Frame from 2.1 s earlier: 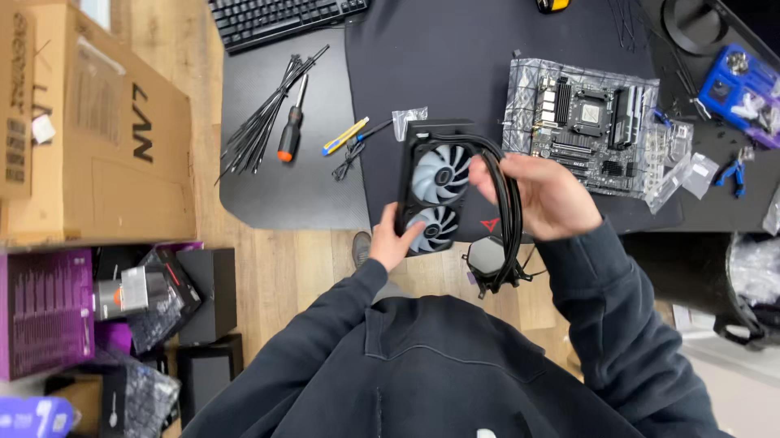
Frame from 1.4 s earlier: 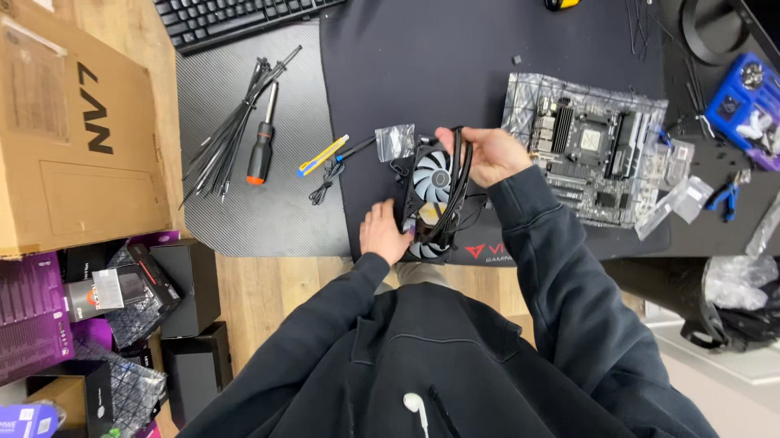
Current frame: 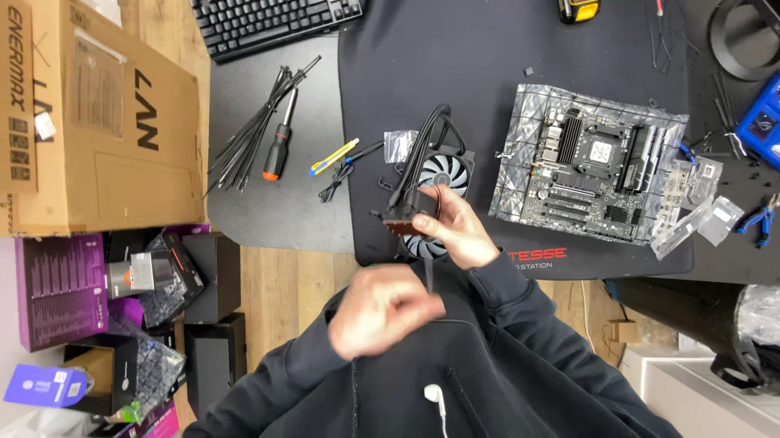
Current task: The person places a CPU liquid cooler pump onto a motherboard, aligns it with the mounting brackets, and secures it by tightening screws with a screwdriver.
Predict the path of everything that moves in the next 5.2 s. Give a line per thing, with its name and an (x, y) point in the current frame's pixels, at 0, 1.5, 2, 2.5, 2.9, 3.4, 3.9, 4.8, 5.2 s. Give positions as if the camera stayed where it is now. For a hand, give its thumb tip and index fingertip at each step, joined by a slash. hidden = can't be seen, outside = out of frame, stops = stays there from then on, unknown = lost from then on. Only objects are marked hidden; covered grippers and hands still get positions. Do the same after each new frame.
cooler pump block with hoses: (408, 219) (427, 258) stops
clear protective film with purple print: (428, 273) (287, 349) outside outside (28, 286) hidden hidden hidden hidden
left hand: (440, 300)/(417, 308) (296, 369)/(296, 378) outside outside (17, 297)/(32, 296) (17, 294)/(16, 297) (205, 401)/(209, 393) (349, 260)/(349, 259) (356, 176)/(353, 172)
right hand: (414, 216)/(416, 192) (460, 295)/(483, 244) (256, 394)/(264, 397) (254, 325)/(257, 315) (236, 329)/(237, 298) (240, 329)/(247, 297) (274, 330)/(279, 325) (534, 311)/(530, 309) (547, 294)/(543, 292)

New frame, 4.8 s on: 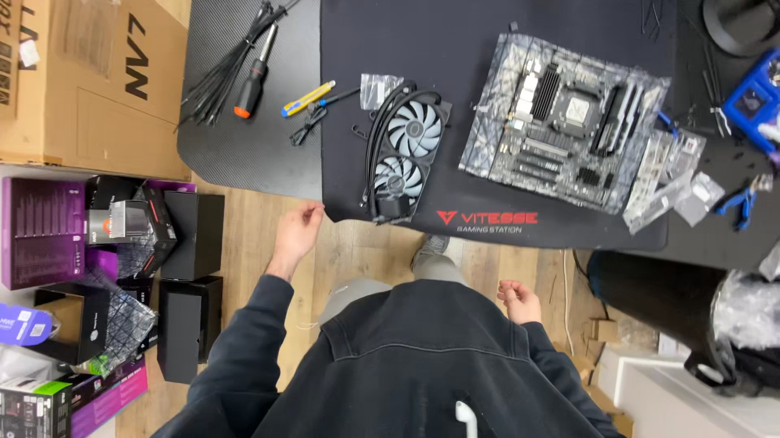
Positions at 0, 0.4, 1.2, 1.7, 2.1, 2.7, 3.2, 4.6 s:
small clear plastic hardware bag: (380, 91) (380, 91) (356, 52) (429, 187) (455, 209) (464, 192) (456, 198) (411, 49)
left hand: (322, 212)/(324, 213) (336, 128)/(333, 125) (362, 66)/(362, 71) (411, 209)/(403, 214) (449, 243)/(439, 240) (451, 215)/(445, 226) (445, 191)/(435, 209) (421, 51)/(402, 69)
right hand: (506, 286)/(503, 286) (519, 267)/(516, 266) (519, 248)/(514, 245) (413, 196)/(415, 222) (444, 223)/(446, 241) (456, 205)/(452, 230) (452, 213)/(454, 238) (528, 267)/(516, 277)

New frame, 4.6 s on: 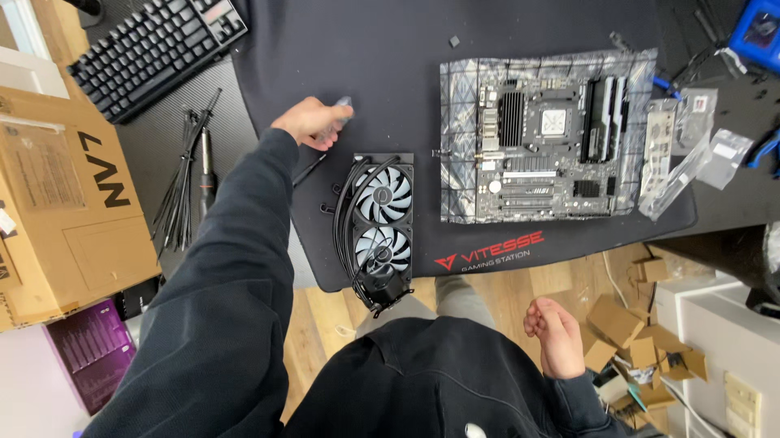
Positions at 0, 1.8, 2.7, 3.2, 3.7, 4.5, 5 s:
small clear plastic hardware bag: (341, 109) (306, 104) stops
left hand: (354, 107)/(341, 130) outside (446, 53)/(441, 49) (420, 56)/(412, 57) (400, 96)/(395, 90) (377, 95)/(379, 60) (273, 211)/(275, 209)

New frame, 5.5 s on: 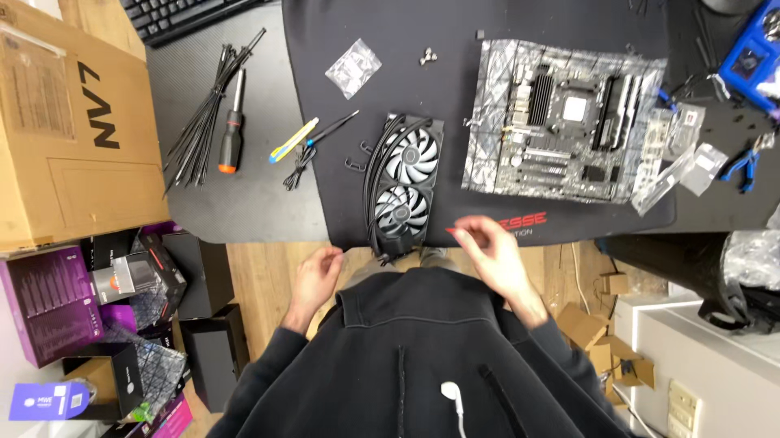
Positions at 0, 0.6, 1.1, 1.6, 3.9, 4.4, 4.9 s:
black liquid cooler radiator with two fans: (407, 180) (407, 180) (407, 180) (393, 203) (272, 136) (415, 104) (623, 58)
cooler pump block with hoses: (394, 243) (403, 255) (413, 268) (443, 302) (520, 201) (575, 181) (615, 120)
left hand: (341, 256)/(340, 252) (339, 237)/(341, 232) (336, 228)/(339, 226) (388, 207)/(368, 191) (305, 245)/(242, 298) unknown
right hand: (453, 234)/(454, 228) (353, 229)/(376, 203) (410, 197)/(399, 196) (431, 263)/(443, 296) (720, 195)/(727, 188) (575, 208)/(609, 175) (627, 140)/(631, 118)

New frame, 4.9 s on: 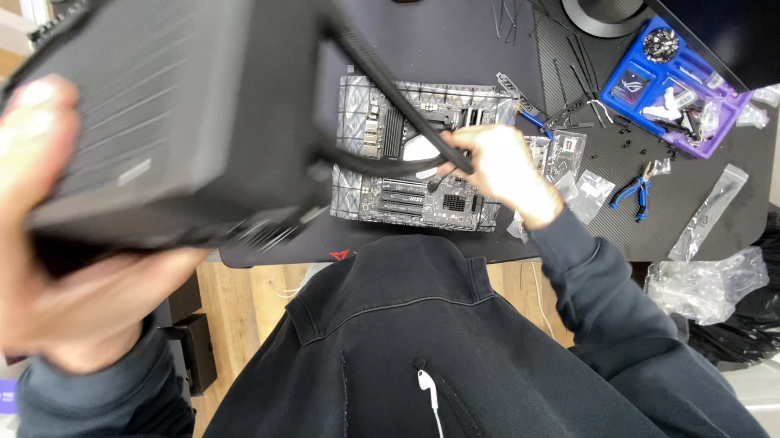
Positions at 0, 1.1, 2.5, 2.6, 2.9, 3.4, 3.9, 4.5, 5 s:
black liquid cooler radiator with two fans: (171, 128) (294, 73) (291, 70) (285, 74) (273, 80) (279, 111) (278, 134) (269, 122) (269, 122)
cooler pump block with hoses: (425, 153) (429, 144) (428, 140) (427, 139) (429, 139) (430, 142) (428, 147) (426, 141) (433, 136)
left hand: (195, 191)/(63, 128) (311, 93)/(253, 32) (304, 95)/(252, 58) (300, 98)/(250, 62) (297, 107)/(257, 96) (308, 142)/(262, 143) (306, 150)/(268, 157) (315, 181)/(268, 174) (438, 157)/(434, 140)
right hand: (435, 172)/(434, 152) (441, 144)/(445, 135) (436, 152)/(442, 132) (437, 152)/(444, 135) (437, 155)/(449, 137) (445, 154)/(462, 144) (446, 159)/(448, 135) (557, 62)/(541, 83) (472, 28)/(481, 35)

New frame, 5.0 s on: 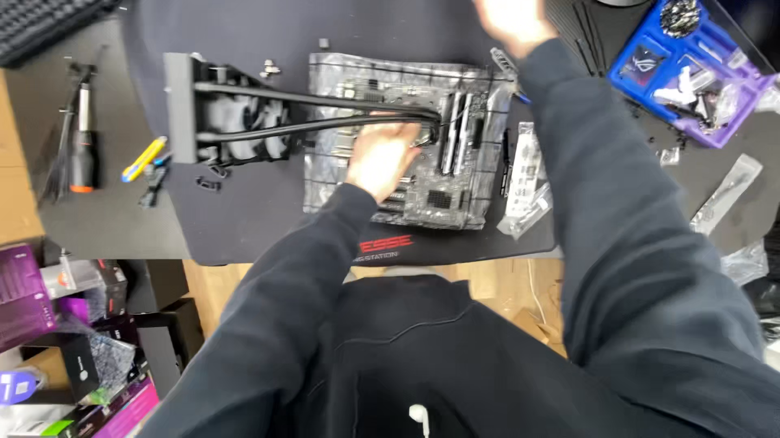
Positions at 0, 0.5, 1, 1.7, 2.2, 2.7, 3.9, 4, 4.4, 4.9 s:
small metal thumb nut: hidden hidden hidden (266, 78) (320, 110) (383, 148) (386, 159) (381, 164) (389, 154) (383, 152)
left hand: (421, 149)/(417, 130) (412, 154)/(413, 124) (327, 217)/(324, 192) (279, 87)/(266, 78) (196, 186)/(191, 186) (388, 154)/(385, 150) (389, 162)/(380, 162) (381, 165)/(381, 161) (387, 157)/(385, 150) (383, 155)/(380, 152)
right hand: outside/(470, 4) (439, 9)/(442, 24) (499, 264)/(460, 275) (426, 346)/(398, 349) (429, 285)/(434, 285) (407, 164)/(414, 101) (410, 161)/(418, 109) stops

